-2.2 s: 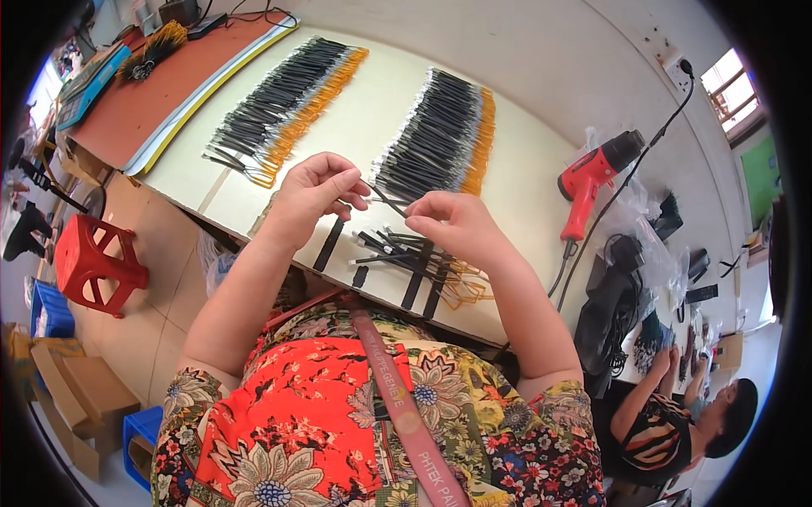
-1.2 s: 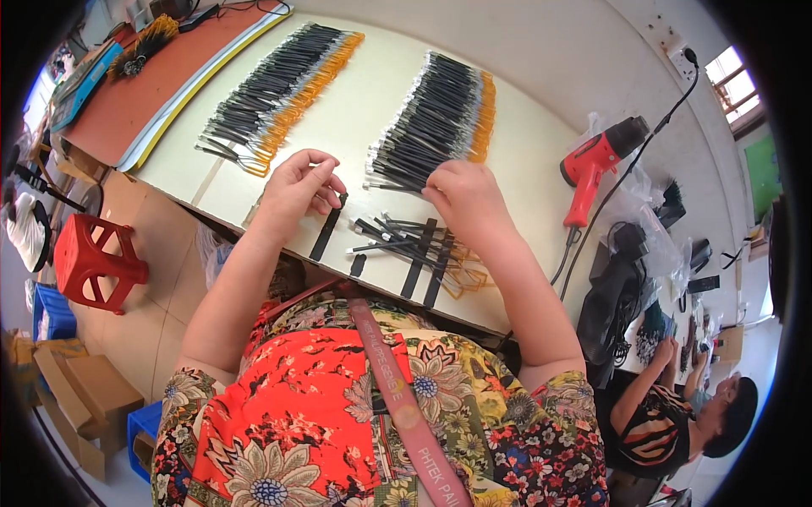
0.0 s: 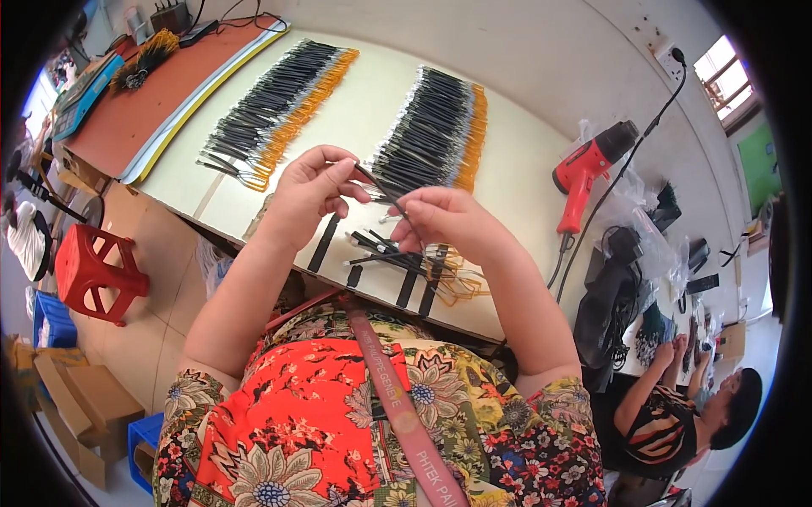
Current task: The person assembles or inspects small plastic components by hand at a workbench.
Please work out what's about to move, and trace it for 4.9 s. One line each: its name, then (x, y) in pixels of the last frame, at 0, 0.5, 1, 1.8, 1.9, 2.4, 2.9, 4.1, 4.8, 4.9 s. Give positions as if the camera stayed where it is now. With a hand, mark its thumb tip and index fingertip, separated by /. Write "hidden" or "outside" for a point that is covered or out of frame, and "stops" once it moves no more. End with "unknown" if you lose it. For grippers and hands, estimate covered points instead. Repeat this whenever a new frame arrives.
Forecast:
black-sleeved wire with white connector: hidden hidden hidden (408, 217) (408, 217) (415, 222) (419, 221) (400, 206) stops
left hand: (349, 162)/(355, 163) (336, 153)/(340, 155) (337, 157)/(339, 162) (340, 161)/(343, 165) (329, 161)/(333, 165) (326, 171)/(331, 173) (340, 183)/(343, 183) (379, 200)/(382, 200) (364, 184)/(367, 196) (367, 188)/(367, 199)
right hand: (409, 204)/(395, 211) (398, 228)/(396, 232) (400, 220)/(400, 216) (418, 209)/(421, 203) (428, 204)/(432, 199) (432, 223)/(438, 222) (435, 222)/(435, 225) (415, 214)/(412, 207) (407, 214)/(406, 206) (408, 214)/(407, 206)

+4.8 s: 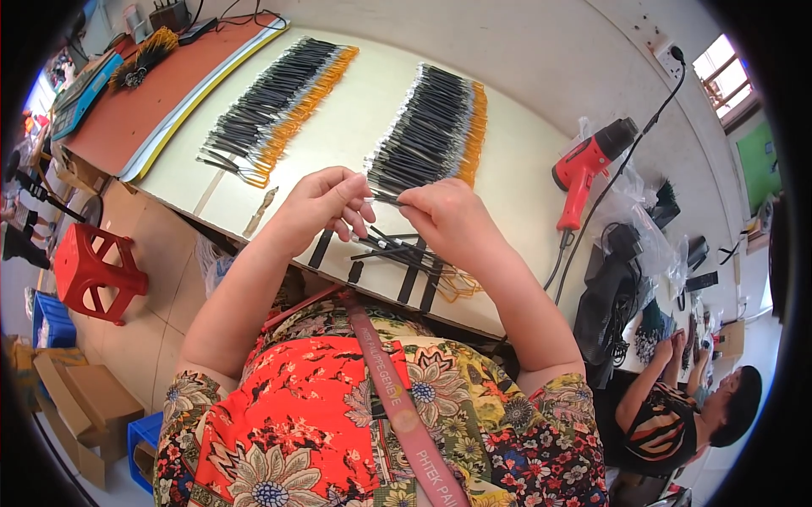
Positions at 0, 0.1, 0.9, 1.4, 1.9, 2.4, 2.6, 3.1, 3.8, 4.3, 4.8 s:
black-sleeved wire with white connector: hidden hidden hidden hidden (402, 242) (414, 211) (410, 207) (405, 203) stops
left hand: (365, 181)/(367, 194) (367, 185)/(368, 197) (363, 196)/(361, 201) (339, 184)/(340, 187) (346, 197)/(348, 197) (351, 191)/(352, 190) (352, 181)/(354, 178) (359, 181)/(361, 177) (344, 178)/(344, 174) (337, 192)/(340, 187) (352, 201)/(356, 196)
right hand: (408, 211)/(407, 204) (408, 212)/(407, 204) (403, 211)/(406, 206) (406, 187)/(410, 184) (412, 237)/(415, 236) (432, 210)/(430, 211) (433, 204)/(440, 204) (422, 205)/(428, 200) (429, 200)/(430, 192) (425, 237)/(430, 234) (425, 234)/(426, 232)

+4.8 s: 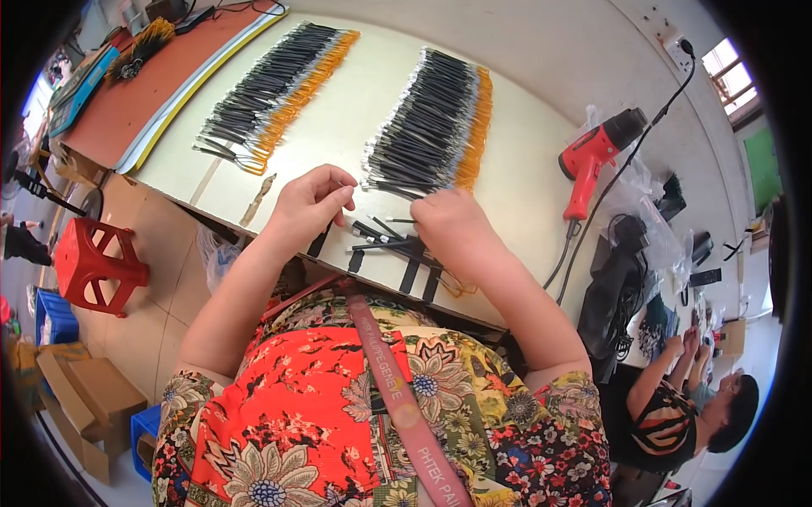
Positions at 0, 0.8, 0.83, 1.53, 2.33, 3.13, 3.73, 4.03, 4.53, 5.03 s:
black-sleeved wire with white connector: (412, 221) (406, 188) (406, 188) (405, 191) (403, 193) hidden hidden hidden hidden hidden
black-sleeved wire with white connector: (386, 245) (386, 245) (386, 245) (386, 245) (392, 234) (399, 186) (397, 185) (404, 190) (402, 201) hidden
black-sleeved wire with white connector: hidden hidden hidden hidden hidden hidden hidden hidden (404, 236) (410, 204)
left hand: (349, 189)/(354, 184) (367, 161)/(365, 173) (366, 160)/(364, 174) (337, 162)/(339, 173) (355, 192)/(355, 193) (346, 168)/(342, 186) (342, 167)/(338, 189) (334, 166)/(333, 185) (337, 176)/(336, 189) (367, 197)/(370, 184)
right hand: (426, 222)/(426, 220) (424, 193)/(430, 186) (423, 192)/(429, 185) (416, 186)/(420, 178) (416, 236)/(418, 230) (430, 199)/(438, 198) (435, 198)/(440, 199) (439, 196)/(439, 195) (418, 235)/(425, 232) (440, 229)/(443, 223)

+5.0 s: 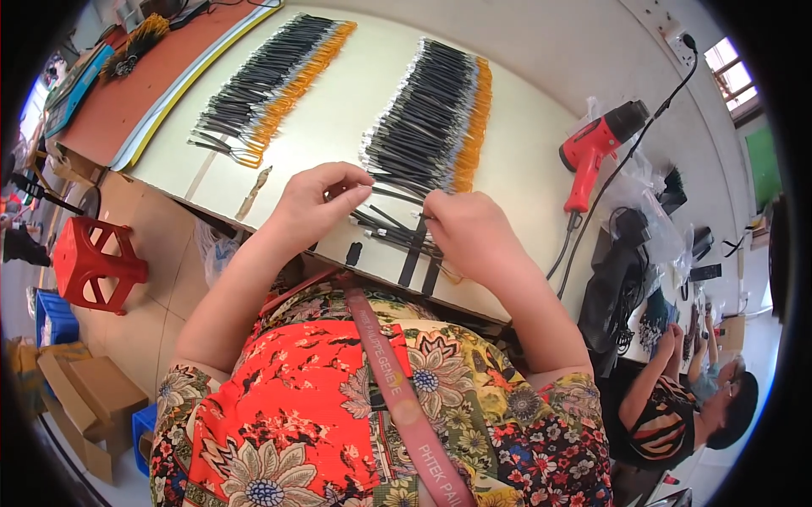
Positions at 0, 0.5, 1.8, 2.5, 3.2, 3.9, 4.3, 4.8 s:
black-sleeved wire with white connector: (409, 199) (407, 196) (397, 188) (393, 191) (384, 185) (396, 177) (406, 189) (404, 187)
left hand: (364, 191)/(367, 178) (377, 180)/(376, 185) (361, 180)/(361, 171) (355, 168)/(357, 163) (337, 154)/(338, 149) (340, 154)/(344, 149) (318, 157)/(323, 155) (324, 162)/(331, 160)
right hand: (439, 224)/(442, 218) (421, 199)/(425, 188) (408, 187)/(416, 191) (402, 201)/(409, 196) (404, 212)/(406, 211) (424, 193)/(421, 188) (445, 183)/(445, 182) (412, 222)/(422, 221)

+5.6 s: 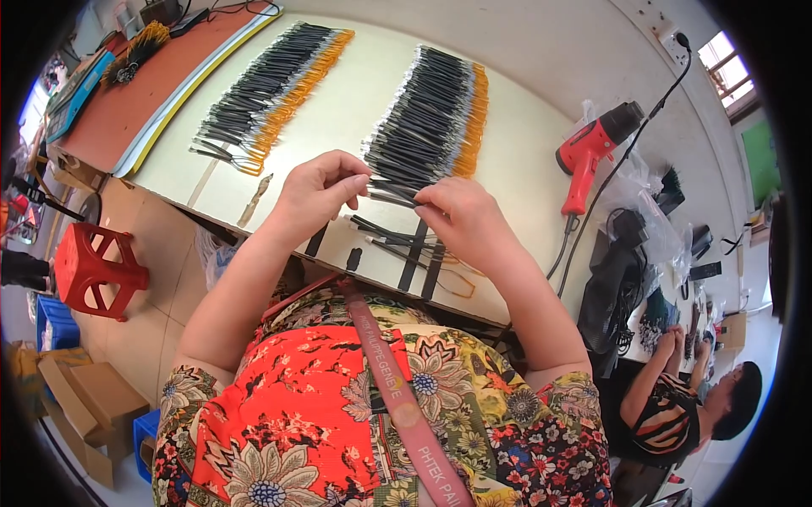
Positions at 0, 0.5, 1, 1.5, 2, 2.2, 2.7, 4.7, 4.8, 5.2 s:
black-sleeved wire with white connector: (407, 193) (402, 201) (395, 197) (392, 206) hidden hidden hidden hidden hidden hidden
black-sleeved wire with white connector: hidden hidden (393, 234) (391, 235) (392, 234) (397, 226) (400, 215) (401, 202) stops
left hand: (364, 179)/(367, 176) (356, 169)/(354, 186) (346, 169)/(343, 180) (330, 178)/(332, 182) (341, 194)/(345, 191) (341, 197)/(342, 193) (359, 199)/(360, 198) (354, 195)/(355, 189) (355, 196)/(357, 189) (345, 187)/(343, 196)
right hand: (425, 211)/(427, 205) (422, 210)/(427, 206) (418, 209)/(422, 205) (414, 243)/(417, 236) (412, 235)/(416, 232) (418, 233)/(418, 227) (425, 223)/(423, 212) (431, 226)/(436, 223) stops

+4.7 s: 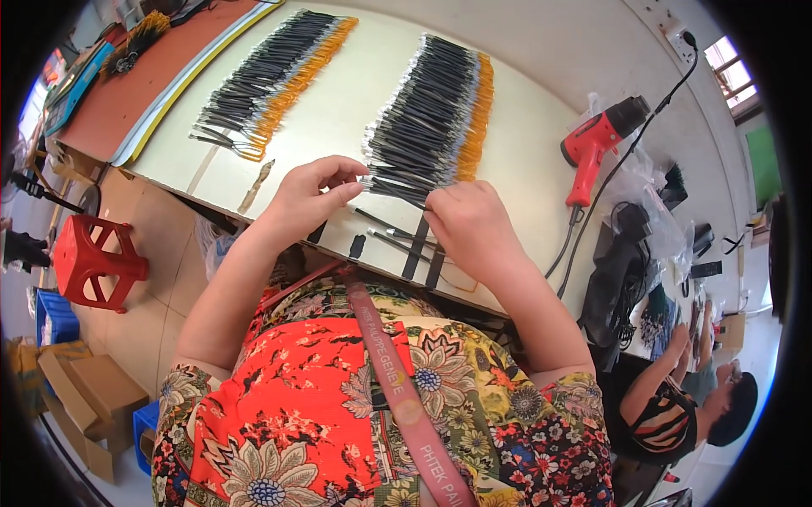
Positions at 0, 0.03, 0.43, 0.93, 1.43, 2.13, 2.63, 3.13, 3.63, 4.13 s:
black-sleeved wire with white connector: hidden hidden (422, 242) (422, 242) (422, 242) (416, 235) (413, 209) (411, 203) (409, 203) (400, 203)
left hand: (358, 183)/(359, 176) (359, 183)/(361, 176) (349, 175)/(347, 184) (352, 178)/(345, 189) (352, 181)/(345, 189) (348, 191)/(346, 191) (385, 203)/(386, 199) (370, 175)/(360, 199) (367, 174)/(359, 198) (344, 168)/(343, 176)
right hand: (436, 215)/(442, 212) (436, 215)/(442, 211) (439, 210)/(444, 207) (443, 208)/(443, 210) (442, 210)/(441, 211) (435, 237)/(433, 236) (432, 220)/(435, 211) (431, 208)/(433, 200) (436, 198)/(436, 202) (428, 185)/(423, 187)

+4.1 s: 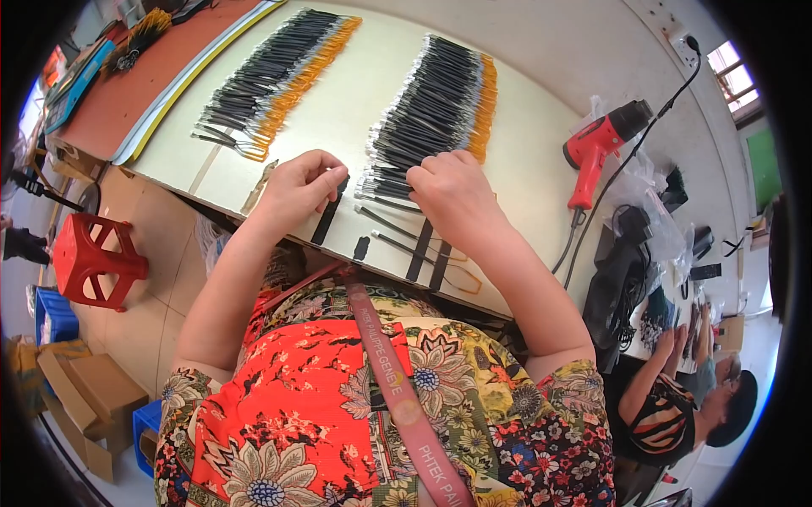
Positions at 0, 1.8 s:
black-sleeved wire with white connector: (393, 227) (378, 179)
left hand: (345, 170)/(344, 178) (328, 146)/(337, 140)
right hand: (429, 187)/(424, 189) (418, 217)/(430, 237)

